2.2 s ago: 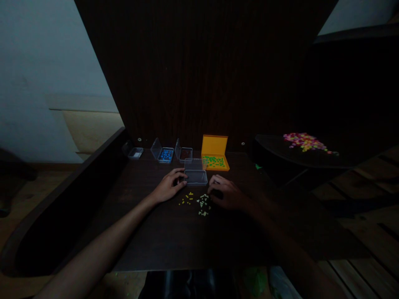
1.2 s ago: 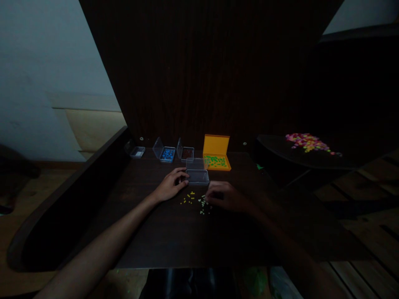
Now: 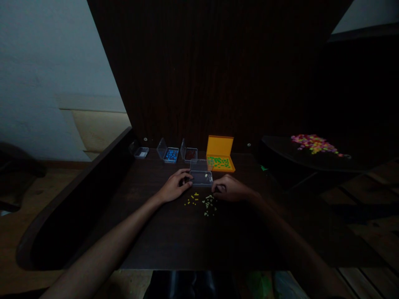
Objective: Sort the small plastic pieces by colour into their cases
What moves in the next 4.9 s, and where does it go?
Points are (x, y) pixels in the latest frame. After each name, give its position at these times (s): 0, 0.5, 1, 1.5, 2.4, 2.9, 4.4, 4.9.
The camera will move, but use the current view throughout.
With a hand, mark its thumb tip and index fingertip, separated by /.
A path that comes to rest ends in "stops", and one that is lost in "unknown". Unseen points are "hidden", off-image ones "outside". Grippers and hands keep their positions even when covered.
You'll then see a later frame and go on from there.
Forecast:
small pale green plastic pieces: (209, 205) (209, 205) (210, 198) (209, 195) (199, 175) (200, 175) (207, 198) (207, 198)
right hand: (215, 193)/(214, 193) (214, 198)/(212, 197) (212, 197)/(211, 199) (211, 196)/(207, 198) (201, 175)/(200, 176) (203, 176)/(200, 175) (210, 199)/(205, 200) (209, 197)/(208, 198)

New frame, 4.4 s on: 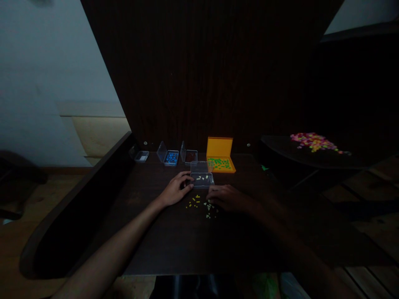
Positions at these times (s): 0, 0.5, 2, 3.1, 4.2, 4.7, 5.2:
small pale green plastic pieces: (208, 200) (208, 200) (209, 177) (204, 178) (206, 204) stops
right hand: (211, 201)/(207, 202) (210, 199)/(209, 201) (213, 180)/(210, 180) (213, 186)/(209, 185) (211, 205)/(208, 207) (211, 206)/(208, 206) (209, 203)/(206, 207)

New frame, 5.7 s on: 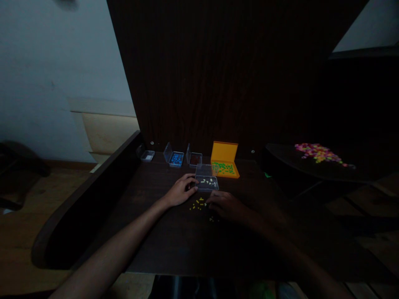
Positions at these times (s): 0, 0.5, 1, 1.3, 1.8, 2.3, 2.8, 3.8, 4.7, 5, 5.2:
small pale green plastic pieces: (208, 203) (207, 205) (207, 200) (205, 183) (204, 184) (201, 182) (204, 182) (208, 201) (211, 181) (208, 183) (208, 183)
right hand: (212, 206)/(206, 207) (209, 206)/(206, 207) (209, 200)/(207, 202) (206, 184)/(205, 185) (205, 184)/(202, 185) (202, 183)/(199, 185) (209, 194)/(206, 193) (210, 200)/(206, 203) (215, 183)/(210, 184) (219, 187)/(213, 188) (218, 186)/(212, 186)

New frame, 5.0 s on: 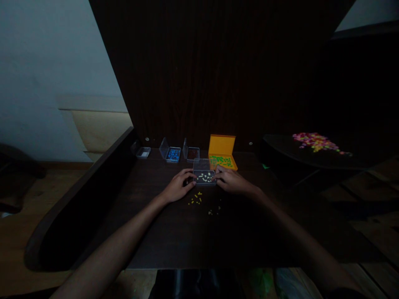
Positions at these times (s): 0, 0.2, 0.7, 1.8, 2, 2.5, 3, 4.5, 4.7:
small pale green plastic pieces: (206, 178) (206, 178) (206, 178) (218, 206) (218, 206) (206, 182) (198, 179) (202, 177) (201, 178)
right hand: (217, 180)/(211, 182) (216, 180)/(210, 180) (226, 201)/(217, 196) (221, 208)/(215, 207) (220, 205)/(215, 208) (207, 184)/(204, 185) (200, 181)/(198, 181) (205, 178)/(201, 179) (204, 178)/(200, 179)

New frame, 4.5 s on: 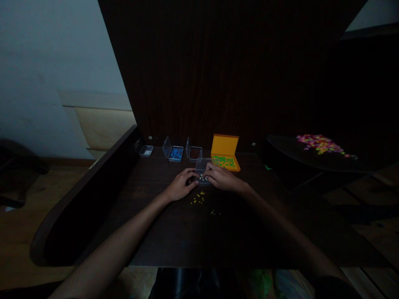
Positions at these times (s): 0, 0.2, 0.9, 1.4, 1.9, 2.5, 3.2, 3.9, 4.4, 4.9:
small pale green plastic pieces: (204, 177) (204, 177) (203, 177) (203, 177) (205, 177) (208, 177) (211, 209) (200, 176) stops
right hand: (207, 177)/(203, 179) (207, 177)/(202, 178) (203, 176)/(202, 177) (205, 175)/(205, 177) (212, 179)/(206, 181) (213, 208)/(208, 202) (217, 209)/(210, 211) (201, 173)/(198, 175) stops

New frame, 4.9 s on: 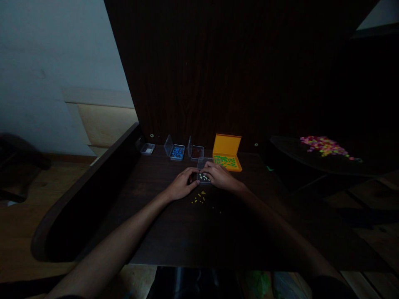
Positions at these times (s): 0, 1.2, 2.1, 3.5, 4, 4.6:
small pale green plastic pieces: (204, 176) (206, 176) (206, 176) (220, 211) (216, 191) (214, 173)
right hand: (205, 174)/(199, 174) (208, 174)/(202, 170) (214, 176)/(204, 171) (222, 211)/(219, 213) (218, 192)/(216, 193) (218, 174)/(215, 176)

